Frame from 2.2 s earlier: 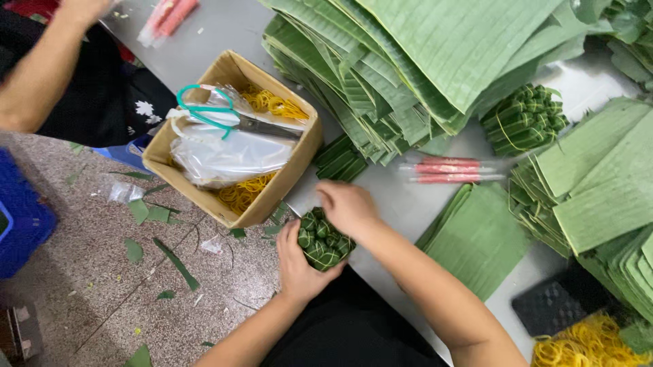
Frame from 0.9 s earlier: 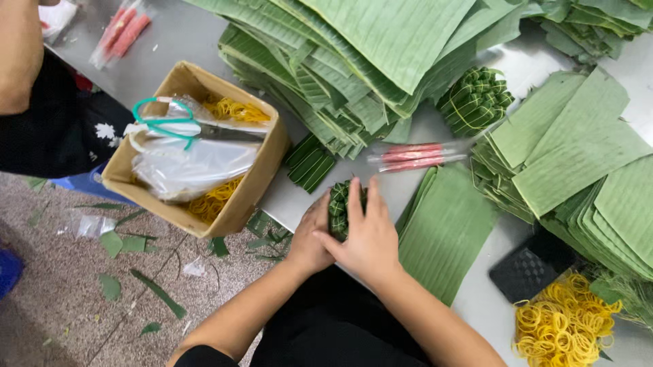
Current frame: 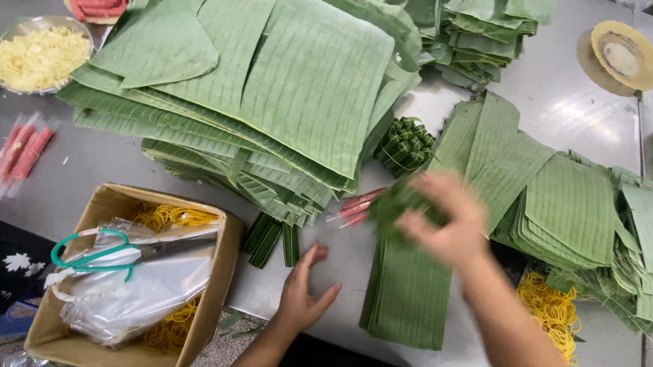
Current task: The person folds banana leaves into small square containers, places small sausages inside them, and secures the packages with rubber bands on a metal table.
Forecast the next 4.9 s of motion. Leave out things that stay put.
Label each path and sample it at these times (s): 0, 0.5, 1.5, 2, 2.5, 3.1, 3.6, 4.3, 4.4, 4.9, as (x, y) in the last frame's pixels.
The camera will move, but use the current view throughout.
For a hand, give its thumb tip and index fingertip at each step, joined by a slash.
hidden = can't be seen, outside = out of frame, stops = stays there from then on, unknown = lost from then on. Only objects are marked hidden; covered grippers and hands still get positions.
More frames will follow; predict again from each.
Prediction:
banded bundle of leaf parcels: (403, 207) (411, 132) stops
narrow banana leaf strip: (513, 173) (513, 173) (527, 165) (452, 228) (413, 325) (412, 322) (415, 263) (414, 249) (414, 249) (422, 258)
pink sausage in plastic wrap: (362, 199) (362, 199) (362, 199) (362, 199) (362, 199) (362, 199) (376, 196) (410, 268) (410, 273) (420, 282)
small wrapped leaf parcel: (291, 245) (291, 245) (286, 231) (272, 244) stops
left hand: (339, 285)/(315, 242) (338, 279)/(340, 268) (295, 240)/(271, 214) (384, 257)/(398, 245) (406, 270)/(420, 281) (434, 321)/(419, 314) (372, 196)/(362, 194) (395, 266)/(397, 254) (389, 263)/(393, 260) (410, 295)/(405, 284)
right hand: (402, 218)/(415, 184) (412, 105)/(416, 88) (465, 200)/(491, 169) (417, 325)/(411, 304) (448, 314)/(437, 300) (439, 300)/(438, 285) (391, 306)/(394, 282) (429, 288)/(410, 285) (430, 289)/(415, 296) (419, 295)/(424, 283)

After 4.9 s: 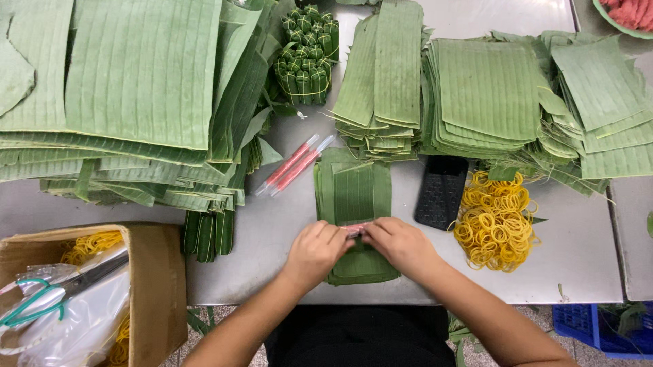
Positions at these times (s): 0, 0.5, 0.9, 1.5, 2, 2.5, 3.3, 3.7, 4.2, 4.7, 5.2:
narrow banana leaf strip: (354, 204) (355, 200) (356, 194) (353, 198) (360, 242) (361, 239) hidden hidden hidden hidden hidden
dark green banana leaf wrapper: (357, 260) (357, 260) (357, 260) (364, 233) (356, 220) (355, 218) (359, 220) (356, 212) (353, 201) (350, 183) (339, 239)
left hand: (352, 244)/(342, 235) (354, 228)/(351, 220) (352, 219)/(348, 211) (353, 274)/(356, 261) (354, 265)/(362, 235) (356, 280)/(356, 233) (358, 231)/(351, 223) (351, 224)/(346, 214) (351, 207)/(344, 199) (345, 193)/(344, 171) (355, 233)/(355, 210)
right hand: (364, 241)/(366, 227) (365, 237)/(364, 222) (367, 227)/(361, 212) (367, 210)/(359, 192) (374, 264)/(366, 237) (383, 261)/(381, 245) (365, 250)/(363, 230) (363, 229)/(361, 218) (363, 214)/(359, 195) (359, 192)/(358, 171) (363, 236)/(362, 204)

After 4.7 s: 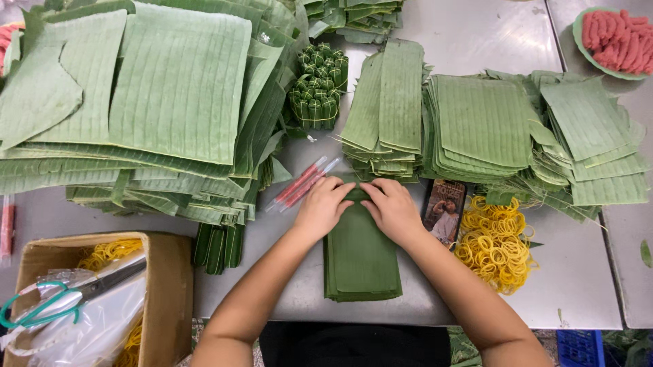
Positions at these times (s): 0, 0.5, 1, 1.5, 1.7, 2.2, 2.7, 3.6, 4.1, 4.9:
dark green banana leaf wrapper: (357, 192) (349, 238) (367, 261) (356, 262) (361, 280) (357, 296) (376, 283) (369, 279) (359, 272) (306, 217)
yellow rubber band: hidden hidden hidden hidden hidden hidden hidden hidden (362, 239) (344, 246)
left hand: (351, 205)/(351, 184) (361, 241)/(361, 220) (357, 293)/(358, 217) (363, 281)/(364, 228) (354, 288)/(375, 247) (354, 275)/(376, 263) (365, 305)/(377, 254) (376, 315)/(369, 245) (358, 310)/(361, 238) (326, 235)/(310, 197)
right hand: (364, 204)/(364, 184) (368, 243)/(367, 214) (379, 292)/(374, 231) (365, 292)/(356, 251) (360, 290)/(354, 276) (356, 280)/(351, 269) (381, 261)/(376, 258) (513, 236)/(517, 235) (382, 247)/(375, 247) (404, 296)/(377, 301)

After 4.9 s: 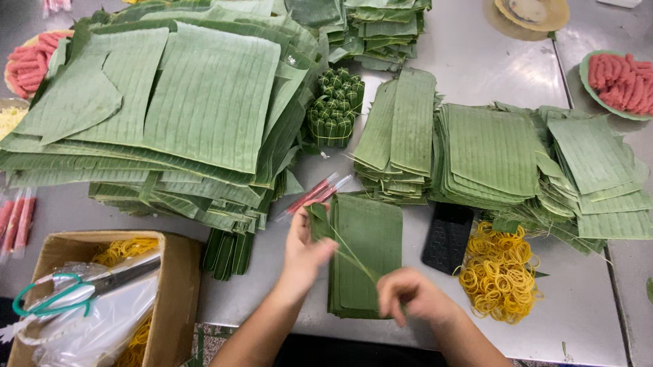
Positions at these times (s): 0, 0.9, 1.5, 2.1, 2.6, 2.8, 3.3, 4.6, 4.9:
pink sausage in plastic wrap: (309, 196) (309, 196) (309, 196) (309, 196) (309, 196) (309, 196) (314, 195) (362, 268) (361, 267)
dark green banana leaf wrapper: (320, 226) (358, 299) (253, 246) (253, 254) stops
yellow rubber band: (354, 257) (362, 301) hidden hidden hidden hidden hidden hidden hidden
narrow banana leaf strip: (413, 120) (413, 120) (414, 118) (361, 237) (349, 298) (350, 314) (372, 242) stops
left hand: (338, 245)/(322, 209) (353, 340)/(375, 266) (270, 280)/(266, 248) (352, 264)/(367, 253) (364, 258)/(375, 258) (377, 294)/(380, 287) (301, 198)/(302, 192) (346, 268)/(342, 270) (354, 297)/(356, 269)
right hand: (412, 310)/(384, 314) (380, 277)/(361, 276) (396, 161)/(404, 166) (387, 238)/(384, 235) (367, 307)/(362, 264) (369, 268)/(383, 265) (375, 281)/(361, 264) (379, 273)/(386, 273) (371, 299)/(366, 271)

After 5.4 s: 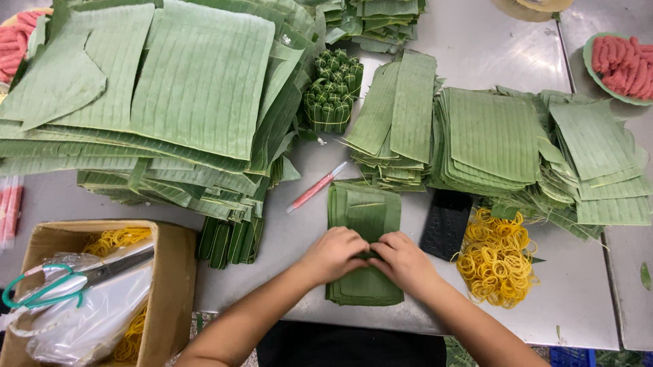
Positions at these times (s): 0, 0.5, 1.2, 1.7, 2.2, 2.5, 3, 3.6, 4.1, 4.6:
narrow banana leaf strip: (366, 229) (366, 224) (364, 244) (371, 244) hidden hidden hidden hidden hidden hidden
dark green banana leaf wrapper: (364, 280) (364, 280) (360, 261) (363, 235) (366, 231) (364, 226) (365, 205) (357, 211) (365, 256) (370, 256)
left hand: (363, 266)/(363, 252) (361, 244)/(357, 235) (352, 299)/(353, 287) (365, 244)/(362, 239) (365, 243)/(364, 233) (363, 245)/(364, 231) (362, 219)/(364, 205) (363, 224)/(365, 203) (370, 244)/(362, 209) (367, 282)/(364, 216)
right hand: (371, 262)/(372, 245) (372, 245)/(372, 230) (374, 261)/(370, 244) (378, 257)/(382, 243) (376, 246)/(379, 234) (375, 243)/(373, 227) (378, 220)/(374, 204) (379, 223)/(374, 201) (373, 285)/(374, 228) (377, 271)/(368, 230)

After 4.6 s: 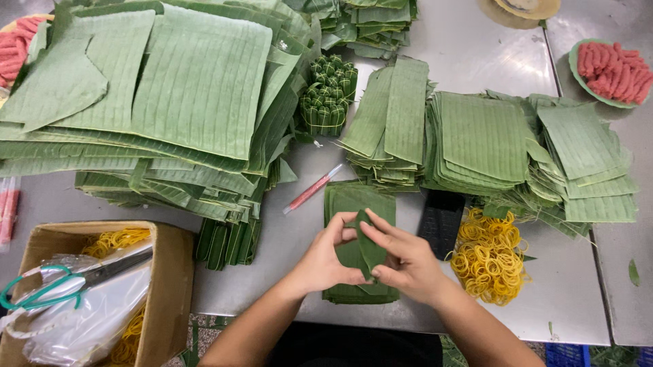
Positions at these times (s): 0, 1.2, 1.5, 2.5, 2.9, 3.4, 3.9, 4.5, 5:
dark green banana leaf wrapper: (369, 248) (377, 274) (389, 278) (389, 265) (349, 230) (316, 204) (360, 237) (314, 278) (248, 235)
yellow rubber band: hidden hidden hidden (401, 252) (353, 238) (352, 241) (356, 239) hidden hidden
left hand: (364, 282)/(360, 218) (374, 305)/(394, 244) (384, 305)/(399, 244) (389, 285)/(397, 231) (363, 265)/(343, 201) (337, 228)/(310, 189) (368, 264)/(350, 203) (312, 312)/(316, 241) (244, 254)/(231, 220)
right hand: (373, 272)/(364, 231) (397, 248)/(385, 244) (403, 252)/(398, 251) (407, 259)/(408, 255) (371, 287)/(369, 281) (389, 275)/(363, 255) (365, 261)/(351, 246) (353, 225)/(349, 232) (392, 160)/(401, 164)

